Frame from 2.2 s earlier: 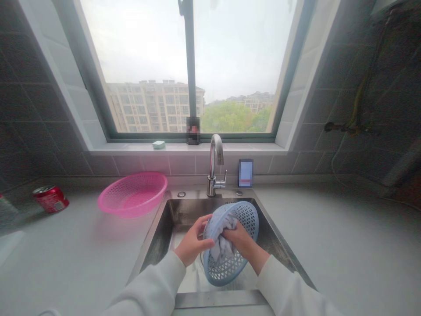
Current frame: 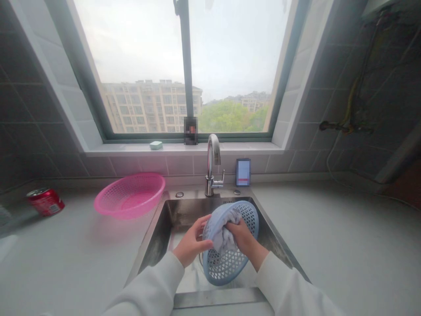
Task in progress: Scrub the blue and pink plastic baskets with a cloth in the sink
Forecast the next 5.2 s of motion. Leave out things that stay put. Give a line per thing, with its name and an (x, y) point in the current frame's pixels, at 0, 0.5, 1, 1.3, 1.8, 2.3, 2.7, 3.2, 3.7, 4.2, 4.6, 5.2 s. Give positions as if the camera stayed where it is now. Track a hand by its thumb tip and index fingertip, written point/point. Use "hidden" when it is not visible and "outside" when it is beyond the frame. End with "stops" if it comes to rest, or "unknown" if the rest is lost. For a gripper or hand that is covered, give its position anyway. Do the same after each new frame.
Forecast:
light grey cloth: (225, 230) (232, 223) (228, 227) (223, 237) (224, 231) (228, 226) (226, 228) (230, 225) (231, 223) (227, 228) (226, 227) (221, 247)
right hand: (221, 222)/(219, 217) (230, 214)/(228, 211) (229, 215)/(227, 212) (218, 229)/(216, 221) (222, 222)/(220, 216) (227, 217)/(225, 212) (225, 219)/(223, 213) (229, 214)/(226, 211) (230, 214)/(228, 212) (226, 218)/(223, 215) (226, 217)/(224, 212) (218, 238)/(213, 229)

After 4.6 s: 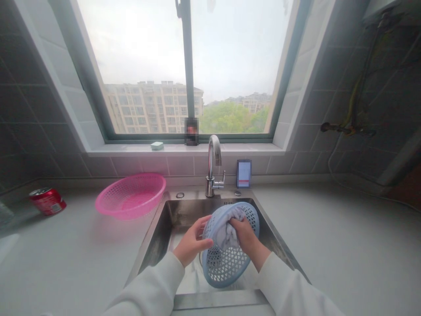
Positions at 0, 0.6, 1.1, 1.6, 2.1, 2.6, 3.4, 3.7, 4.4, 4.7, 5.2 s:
blue plastic basket: (230, 244) (232, 246) (231, 245) (230, 246) (230, 243) (230, 242) (229, 245) (230, 246) (229, 243) (223, 238) (228, 243)
light grey cloth: (227, 228) (222, 249) (222, 243) (225, 236) (227, 229) (230, 227) (226, 232) (227, 231) (229, 228) (226, 232) (226, 231)
right hand: (227, 219)/(225, 213) (219, 239)/(213, 230) (218, 234)/(215, 225) unknown

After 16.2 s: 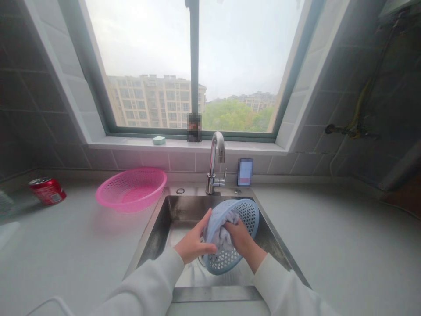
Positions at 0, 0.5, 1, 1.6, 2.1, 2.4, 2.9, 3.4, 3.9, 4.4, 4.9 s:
light grey cloth: (222, 231) (216, 245) (225, 220) (229, 220) (226, 255) (224, 226) (231, 239) (221, 259) (218, 240) (223, 226) (226, 232)
left hand: (219, 251)/(210, 210) (212, 226)/(203, 206) (218, 240)/(212, 210) (216, 235)/(209, 209) (213, 236)/(208, 208) (217, 246)/(212, 213) (218, 244)/(212, 211) (218, 240)/(211, 210) (219, 244)/(213, 213) (217, 239)/(212, 209) (217, 239)/(210, 208)
right hand: (220, 222)/(219, 215) (218, 242)/(211, 234) (225, 219)/(224, 211) (231, 221)/(229, 215) (223, 243)/(218, 238) (224, 223)/(222, 215) (232, 229)/(228, 225) (215, 249)/(207, 242) (218, 233)/(211, 224) (227, 224)/(224, 218) (228, 227)/(224, 221)

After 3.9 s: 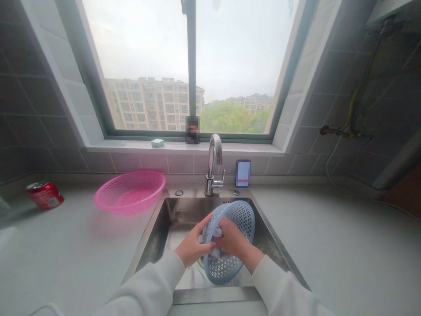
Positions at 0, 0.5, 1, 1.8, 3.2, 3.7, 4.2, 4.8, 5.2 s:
blue plastic basket: (228, 241) (229, 236) (227, 233) (227, 232) (229, 230) (228, 231) (220, 221) (223, 236) (224, 237)
light grey cloth: (216, 241) (222, 227) (225, 232) (226, 240) (216, 258) (231, 236) (237, 234) (233, 247) (225, 235)
left hand: (217, 245)/(212, 214) (216, 240)/(210, 210) (216, 240)/(209, 210) (214, 239)/(208, 210) (217, 246)/(212, 212) (215, 252)/(214, 215) (215, 250)/(209, 211) (217, 262)/(225, 227) (218, 260)/(221, 234)
right hand: (217, 234)/(210, 225) (226, 225)/(223, 219) (227, 228)/(223, 222) (227, 232)/(223, 226) (213, 246)/(202, 236) (234, 226)/(232, 222) (232, 217)/(227, 210) (220, 234)/(215, 225) (220, 235)/(214, 228)

